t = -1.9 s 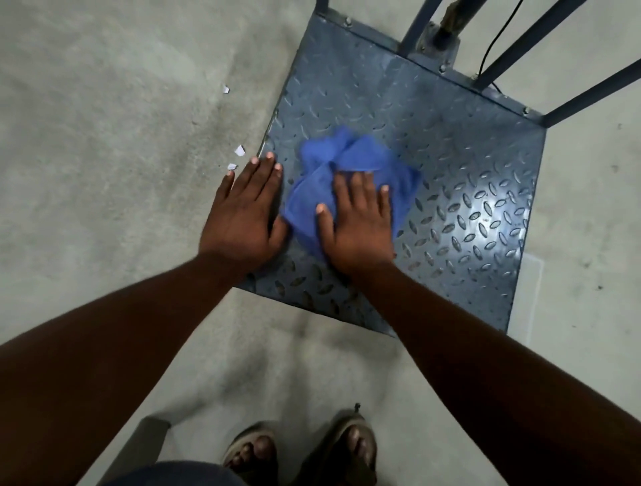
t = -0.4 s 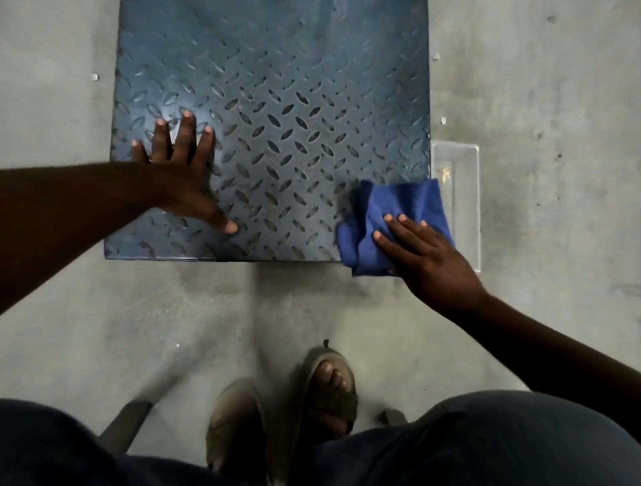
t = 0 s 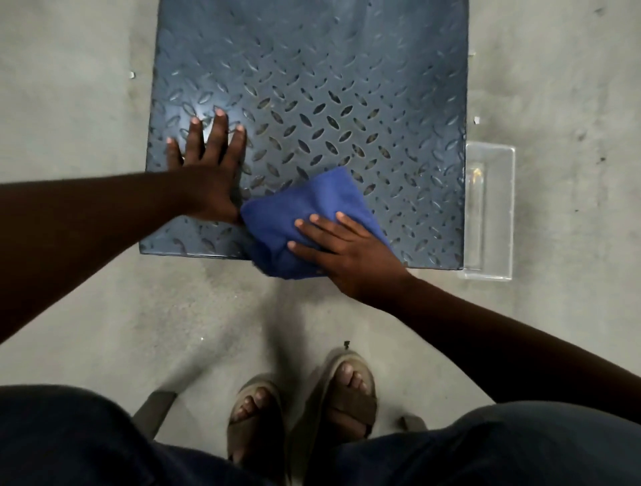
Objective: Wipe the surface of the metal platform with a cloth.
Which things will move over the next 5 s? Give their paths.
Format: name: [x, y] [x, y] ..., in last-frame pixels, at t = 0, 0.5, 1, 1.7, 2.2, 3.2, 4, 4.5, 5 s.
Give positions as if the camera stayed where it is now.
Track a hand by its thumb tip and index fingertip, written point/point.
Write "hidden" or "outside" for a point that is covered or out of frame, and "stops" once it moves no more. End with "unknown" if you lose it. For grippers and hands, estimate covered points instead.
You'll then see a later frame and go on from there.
blue cloth: [311, 220] [381, 234] [424, 240] [390, 248] [415, 220] [422, 184] [421, 188] [423, 112] [430, 134]
left hand: [262, 227]/[240, 126] [276, 255]/[267, 224] [353, 225]/[324, 191] [329, 245]/[353, 163] [331, 249]/[353, 162] [365, 232]/[349, 165] stops
right hand: [324, 261]/[297, 238] [367, 271]/[369, 235] [428, 271]/[436, 233] [380, 289]/[382, 247] [409, 233]/[446, 197] [425, 181]/[467, 145] [424, 188]/[461, 149] [429, 103]/[461, 73] [417, 146]/[441, 107]

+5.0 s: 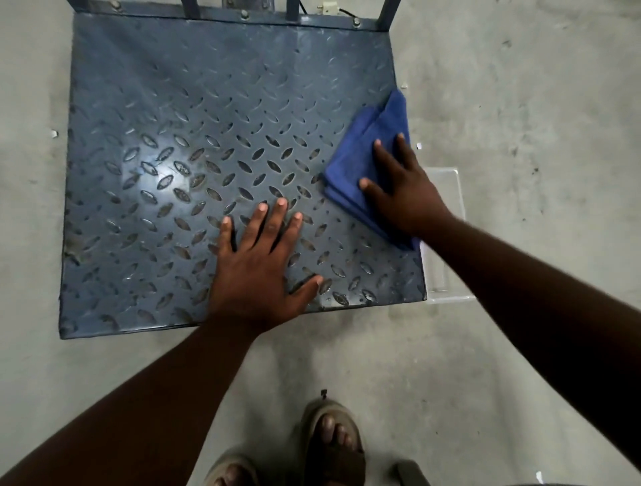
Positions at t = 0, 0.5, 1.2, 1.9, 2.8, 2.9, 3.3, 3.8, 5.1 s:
blue cloth: [373, 168] [371, 123] [366, 90] [369, 92] [368, 88] [370, 114] [368, 102] [378, 143] [377, 202]
left hand: [319, 272]/[293, 207] [319, 275]/[292, 211] [316, 271]/[291, 209] [307, 182]/[272, 124] stops
right hand: [361, 182]/[379, 142] [356, 126]/[384, 91] [361, 89]/[383, 64] [368, 93]/[385, 66] [359, 95]/[381, 69] [363, 125]/[382, 95] [360, 107]/[385, 81] [373, 149]/[394, 119] [372, 243]/[370, 203]

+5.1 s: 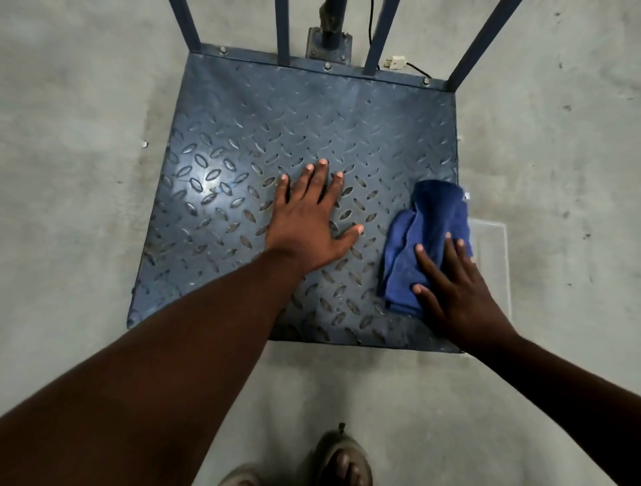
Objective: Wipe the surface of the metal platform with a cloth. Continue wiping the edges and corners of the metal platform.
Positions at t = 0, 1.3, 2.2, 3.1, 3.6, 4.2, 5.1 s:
blue cloth: [427, 248] [179, 240] [171, 252] [181, 222] [174, 222] [196, 133] [203, 95]
left hand: [360, 223]/[337, 167] [200, 264]/[176, 217] [190, 276]/[168, 225] [198, 233]/[178, 199] [200, 234]/[169, 183] [215, 134]/[184, 100] [229, 93]/[194, 55]
right hand: [416, 287]/[419, 248] [254, 240]/[264, 198] stops

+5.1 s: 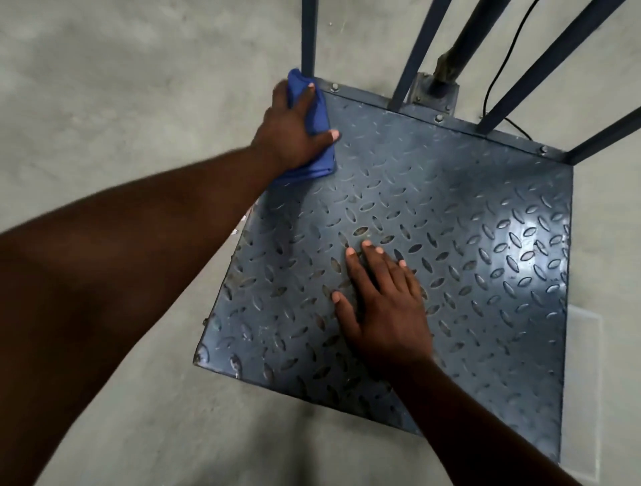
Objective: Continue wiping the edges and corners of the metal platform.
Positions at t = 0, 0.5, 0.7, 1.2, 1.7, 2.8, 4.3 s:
blue cloth: [306, 128] [250, 267] [243, 286] [279, 209] [263, 257] [327, 284] [406, 299]
left hand: [334, 131]/[306, 88] [268, 291]/[255, 238] [251, 338]/[242, 290] [300, 242]/[280, 191] [324, 312]/[323, 259] [340, 322]/[337, 258] [283, 295]/[262, 244]
right hand: [341, 292]/[356, 249] [342, 291]/[358, 248] [342, 291]/[358, 248] [341, 292]/[357, 248] [346, 290]/[358, 250] [369, 269]/[409, 236] [379, 283]/[396, 262]

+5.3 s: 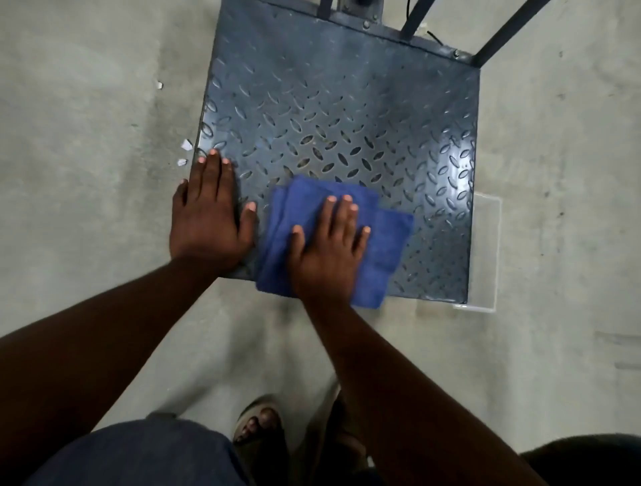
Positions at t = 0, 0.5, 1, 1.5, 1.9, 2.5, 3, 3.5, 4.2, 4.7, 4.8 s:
blue cloth: [330, 240] [394, 236] [435, 179] [279, 134] [352, 122] [256, 95] [284, 34] [238, 78] [336, 120] [452, 199] [449, 266]
right hand: [301, 228]/[336, 202] [370, 217]/[409, 202] [408, 160]/[441, 145] [246, 141]/[249, 107] [324, 113]/[344, 86] [226, 111]/[224, 69] [266, 35]/[270, 12] [227, 90]/[222, 56] [334, 139]/[332, 106] [460, 199]/[460, 228] [457, 261]/[467, 292]

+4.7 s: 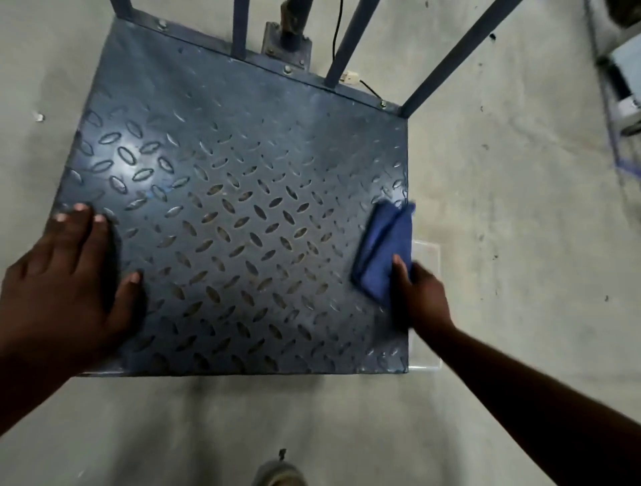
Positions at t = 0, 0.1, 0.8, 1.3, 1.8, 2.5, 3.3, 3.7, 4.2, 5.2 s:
blue cloth: [386, 255] [386, 331] [367, 319] [245, 321] [370, 333] [390, 322] [353, 324] [359, 207] [357, 224] [198, 242]
left hand: [132, 269]/[92, 212] [133, 271]/[95, 212] [130, 270]/[90, 214] [128, 270]/[89, 213] [128, 270]/[92, 214] [126, 269]/[90, 214] [127, 269]/[90, 212] [127, 269]/[91, 213] [128, 270]/[92, 214] [118, 231]/[81, 180]
right hand: [392, 257]/[397, 284] [393, 327]/[407, 360] [343, 322]/[346, 278] [229, 365]/[198, 316] [347, 366]/[345, 312] [392, 285]/[385, 284] [324, 359]/[310, 308] [340, 167]/[374, 158] [323, 191]/[356, 171] [321, 243]/[338, 211]

